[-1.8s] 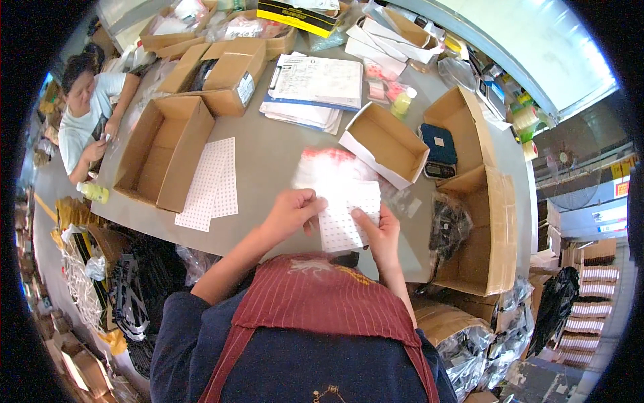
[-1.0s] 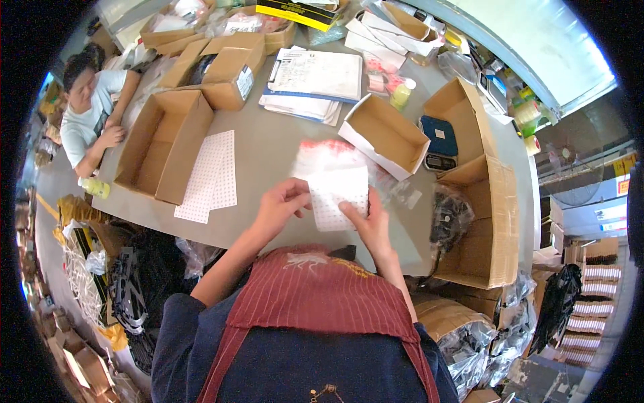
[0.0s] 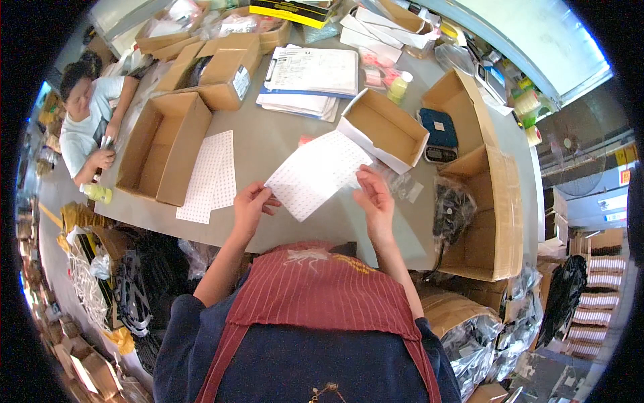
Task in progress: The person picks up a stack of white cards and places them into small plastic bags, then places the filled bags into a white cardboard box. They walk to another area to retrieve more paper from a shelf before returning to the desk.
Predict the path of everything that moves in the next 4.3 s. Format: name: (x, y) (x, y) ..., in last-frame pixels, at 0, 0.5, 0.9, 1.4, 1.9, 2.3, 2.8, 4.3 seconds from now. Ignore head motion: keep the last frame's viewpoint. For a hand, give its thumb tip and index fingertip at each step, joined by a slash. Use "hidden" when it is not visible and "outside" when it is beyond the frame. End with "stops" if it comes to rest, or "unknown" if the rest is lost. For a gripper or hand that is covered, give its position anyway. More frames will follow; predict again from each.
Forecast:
white sticker sheet with red dots: (318, 174) (247, 161) (247, 161) (247, 161) (247, 161) (247, 161) hidden hidden
left hand: (267, 189)/(271, 191) (232, 209)/(238, 207) (253, 281)/(257, 277) (266, 361)/(262, 354) outside/(259, 399) outside outside (90, 336)/(93, 338)
right hand: (356, 194)/(360, 175) (329, 220)/(327, 208) (304, 239)/(297, 229) (289, 248)/(278, 237) (219, 385)/(216, 390) outside outside (76, 294)/(78, 294)

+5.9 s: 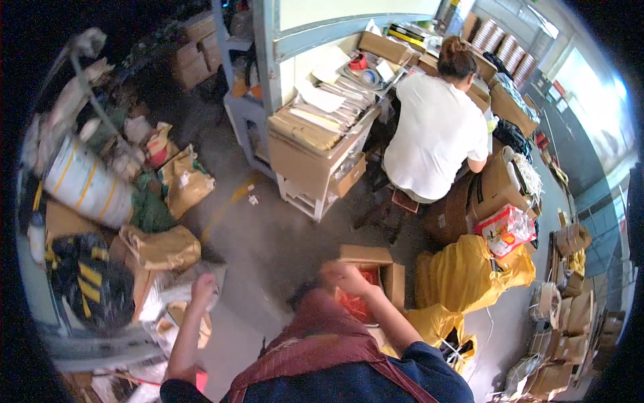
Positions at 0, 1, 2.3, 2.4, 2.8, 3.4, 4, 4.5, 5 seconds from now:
left hand: (212, 281)/(213, 277) (322, 104)/(326, 103) (343, 100)/(345, 98) (343, 100)/(345, 98) (347, 98)/(348, 104) (343, 101)/(342, 103) (349, 106)/(350, 109) (349, 106)/(351, 107) (335, 92)/(340, 85)
right hand: (328, 279)/(324, 271) (356, 120)/(357, 111) (360, 102)/(361, 98) (362, 103)/(363, 98) (352, 107)/(353, 102) (358, 99)/(359, 99) (355, 103)/(355, 99) (355, 102)/(356, 98) (366, 100)/(367, 83)

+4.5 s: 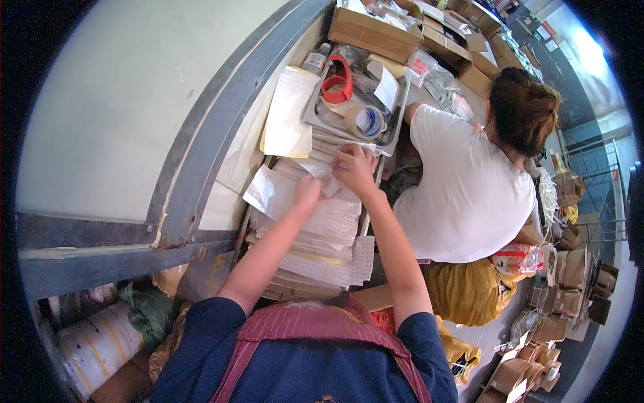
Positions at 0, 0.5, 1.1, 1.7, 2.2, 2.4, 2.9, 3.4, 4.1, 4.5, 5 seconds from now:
left hand: (328, 178)/(330, 176) (302, 177)/(306, 162) (317, 169)/(321, 163) (337, 175)/(332, 164) (318, 135)/(317, 135) (323, 136)/(317, 134) (325, 140)/(316, 133) (323, 142)/(317, 137) (326, 142)/(316, 134) (324, 141)/(315, 133) (328, 142)/(316, 129)
right hand: (337, 172)/(336, 166) (354, 168)/(353, 138) (358, 157)/(348, 121) (396, 270)/(417, 251) (375, 390)/(392, 390) (372, 397)/(388, 400) (375, 375)/(394, 377) (375, 378)/(393, 382) (367, 389)/(382, 394) (368, 389)/(383, 394) (362, 386)/(376, 391)

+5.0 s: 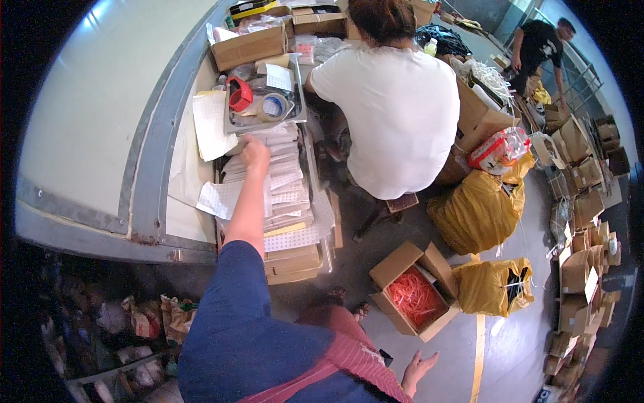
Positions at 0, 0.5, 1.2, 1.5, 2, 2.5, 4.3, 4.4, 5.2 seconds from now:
left hand: (260, 145)/(245, 140) (252, 147)/(247, 145) (248, 145)/(236, 148) (268, 142)/(264, 146) (257, 147)/(258, 147) (253, 147)/(254, 148) (440, 308)/(440, 313) (444, 327)/(444, 331) (519, 322)/(519, 323)
right hand: (419, 353)/(438, 352) (414, 364)/(432, 365) (408, 369)/(425, 374) (400, 365)/(418, 366) (410, 363)/(426, 366) (395, 371)/(411, 373) (420, 384)/(422, 382) (426, 386)/(428, 384) (547, 354)/(545, 353)

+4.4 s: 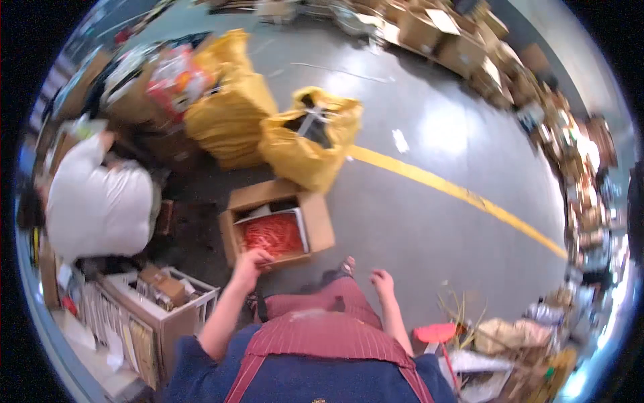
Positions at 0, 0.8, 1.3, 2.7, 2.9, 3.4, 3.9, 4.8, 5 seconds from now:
left hand: (249, 262)/(255, 262) (360, 131)/(362, 130) (321, 116)/(315, 115) (219, 11)/(219, 14) (200, 19)/(200, 21) (161, 30)/(161, 31) (151, 43)/(152, 43) (118, 61)/(118, 63) (101, 74)/(100, 78)
right hand: (368, 276)/(368, 271) (438, 107)/(435, 108) (418, 93)/(417, 95) (265, 8)/(267, 9) (233, 3)/(234, 3) (214, 10)/(216, 10) (161, 24)/(160, 26) (104, 76)/(103, 78) (79, 94)/(80, 94)

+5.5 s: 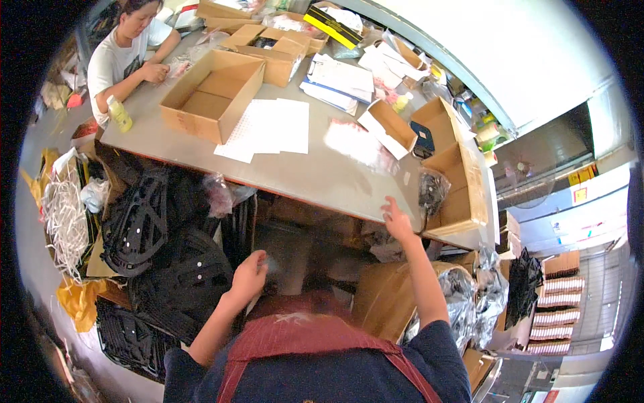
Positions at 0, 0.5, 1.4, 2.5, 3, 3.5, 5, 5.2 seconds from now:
pair of overlapping sticker sheets: (251, 130) (251, 130) (251, 130) (251, 130) (248, 133) (262, 156) (269, 148) (267, 153)
left hand: (268, 268)/(266, 252) (295, 211)/(280, 194) (363, 187)/(376, 179) (351, 178)/(362, 163) (259, 155)/(247, 137) (263, 203)/(255, 166) (251, 189)/(261, 170) (246, 192)/(256, 177)
right hand: (385, 215)/(386, 200) (387, 190)/(396, 171) (394, 192)/(391, 195) (391, 196)/(395, 196) (399, 179)/(400, 179) (395, 185)/(398, 178) (412, 176)/(423, 170) (406, 188)/(411, 182)

